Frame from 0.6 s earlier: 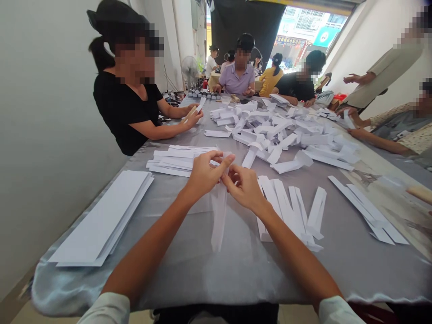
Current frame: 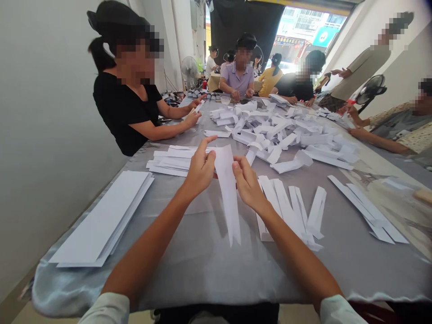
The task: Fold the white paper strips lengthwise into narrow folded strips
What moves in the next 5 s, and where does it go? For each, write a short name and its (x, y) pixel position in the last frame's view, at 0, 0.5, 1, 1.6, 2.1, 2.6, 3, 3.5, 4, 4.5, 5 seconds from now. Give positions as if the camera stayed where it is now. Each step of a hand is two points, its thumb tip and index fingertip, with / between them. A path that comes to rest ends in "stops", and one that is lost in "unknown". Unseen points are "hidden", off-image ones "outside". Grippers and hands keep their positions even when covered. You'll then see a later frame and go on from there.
white paper strip: (228, 191) (225, 195) (227, 197) (227, 197) (226, 198) (223, 198) (224, 199) (225, 199) (218, 204) stops
left hand: (220, 151)/(219, 138) (226, 165)/(229, 159) (228, 170)/(231, 158) (232, 173)/(229, 162) (231, 171)/(225, 166) (231, 168)/(221, 167) (229, 168)/(223, 160) (230, 161)/(226, 154) stops
right hand: (234, 162)/(228, 162) (230, 164)/(225, 164) (233, 160)/(227, 166) (236, 161)/(227, 163) (235, 161)/(223, 166) (233, 163)/(221, 167) (232, 164)/(220, 166) (225, 166)/(226, 170) (223, 168)/(230, 177) stops

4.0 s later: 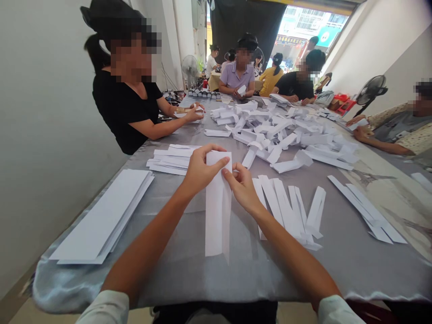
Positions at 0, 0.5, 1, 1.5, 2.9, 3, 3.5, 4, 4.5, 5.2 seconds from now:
white paper strip: (218, 202) (217, 200) (216, 200) (218, 203) (217, 198) (220, 198) (222, 198) (225, 197) (226, 190) (209, 174)
left hand: (228, 158)/(226, 153) (230, 157)/(228, 154) (229, 157)/(228, 153) (227, 156)/(226, 151) (234, 165)/(232, 157) (235, 167)/(232, 159) (235, 165)/(229, 157) (235, 167)/(228, 160) (222, 157)/(216, 160) (200, 143)/(193, 143)
right hand: (223, 167)/(229, 176) (223, 167)/(230, 176) (222, 169)/(229, 176) (225, 166)/(228, 180) (234, 160)/(235, 170) (235, 159)/(237, 171) (234, 159)/(235, 168) (235, 159)/(234, 165) (229, 176)/(227, 179) (240, 182)/(236, 166)

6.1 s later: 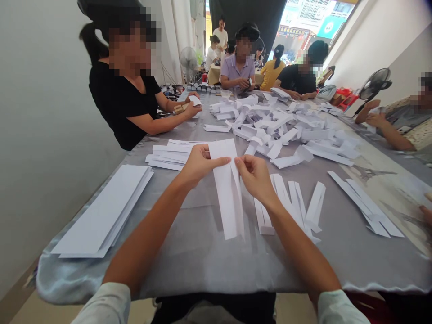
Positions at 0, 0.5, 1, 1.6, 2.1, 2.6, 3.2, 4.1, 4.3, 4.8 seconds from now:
white paper strip: (227, 187) (225, 185) (225, 180) (225, 169) (225, 163) (224, 159) (221, 150) (217, 150) (211, 143) (209, 144)
left hand: (235, 162)/(230, 155) (233, 162)/(229, 155) (234, 163)/(230, 158) (235, 166)/(232, 161) (235, 164)/(232, 161) (234, 161)/(231, 158) (233, 159)/(229, 157) (233, 161)/(228, 155) (228, 157)/(223, 150) (224, 155)/(220, 150)
right hand: (234, 157)/(236, 171) (231, 159)/(233, 173) (230, 160)/(233, 173) (231, 158)/(235, 172) (233, 156)/(237, 172) (230, 159)/(240, 175) (232, 157)/(240, 176) (232, 160)/(245, 176) (230, 163)/(241, 180) (225, 170)/(238, 185)

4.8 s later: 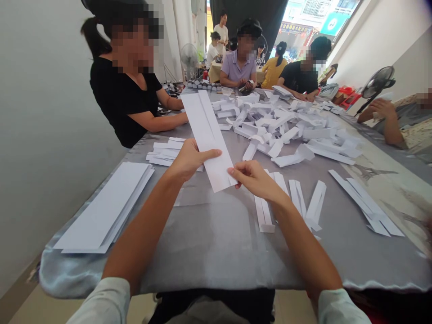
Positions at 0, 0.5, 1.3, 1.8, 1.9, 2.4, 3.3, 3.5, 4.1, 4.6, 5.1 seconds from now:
white paper strip: (210, 141) (209, 141) (212, 135) (218, 131) (219, 133) (221, 136) (231, 175) (236, 160) (235, 206) (227, 213) (220, 220)
left hand: (225, 153)/(220, 148) (226, 154)/(221, 149) (230, 158)/(225, 153) (232, 158)/(226, 154) (233, 159)/(227, 156) (235, 165)/(231, 157) (229, 198)/(232, 185) (221, 185)/(216, 178) (211, 183)/(210, 181) (208, 182)/(210, 190) (212, 187)/(208, 185)
right hand: (225, 167)/(239, 182) (223, 170)/(234, 184) (221, 166)/(232, 178) (221, 171)/(230, 179) (224, 166)/(231, 178) (230, 159)/(232, 165) (258, 142)/(257, 149) (276, 134)/(275, 142) (262, 187)/(257, 203) unknown

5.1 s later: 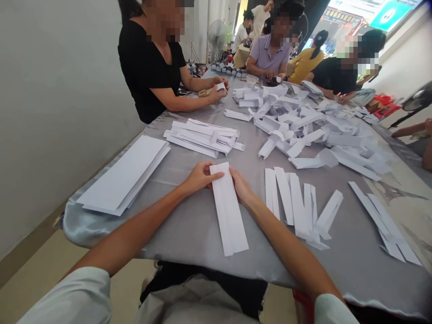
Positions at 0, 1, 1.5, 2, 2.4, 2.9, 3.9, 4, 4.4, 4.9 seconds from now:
white paper strip: (227, 207) (232, 213) (231, 212) (231, 213) (229, 215) (220, 219) (218, 216) (220, 218) (220, 214) (220, 208)
right hand: (228, 166)/(224, 173) (227, 169)/(223, 175) (223, 171)/(224, 174) (222, 173)/(224, 174) (221, 173)/(223, 174) (224, 170)/(230, 179) (220, 174)/(226, 184) stops

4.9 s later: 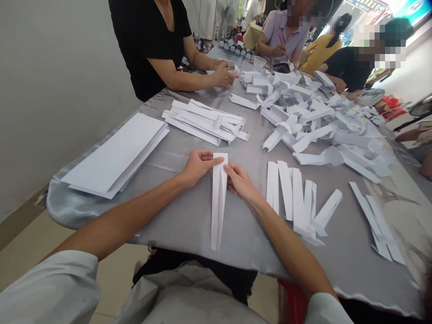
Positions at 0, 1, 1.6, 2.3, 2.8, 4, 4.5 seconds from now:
white paper strip: (219, 198) (220, 188) (219, 186) (219, 179) (218, 175) (216, 161) (215, 156)

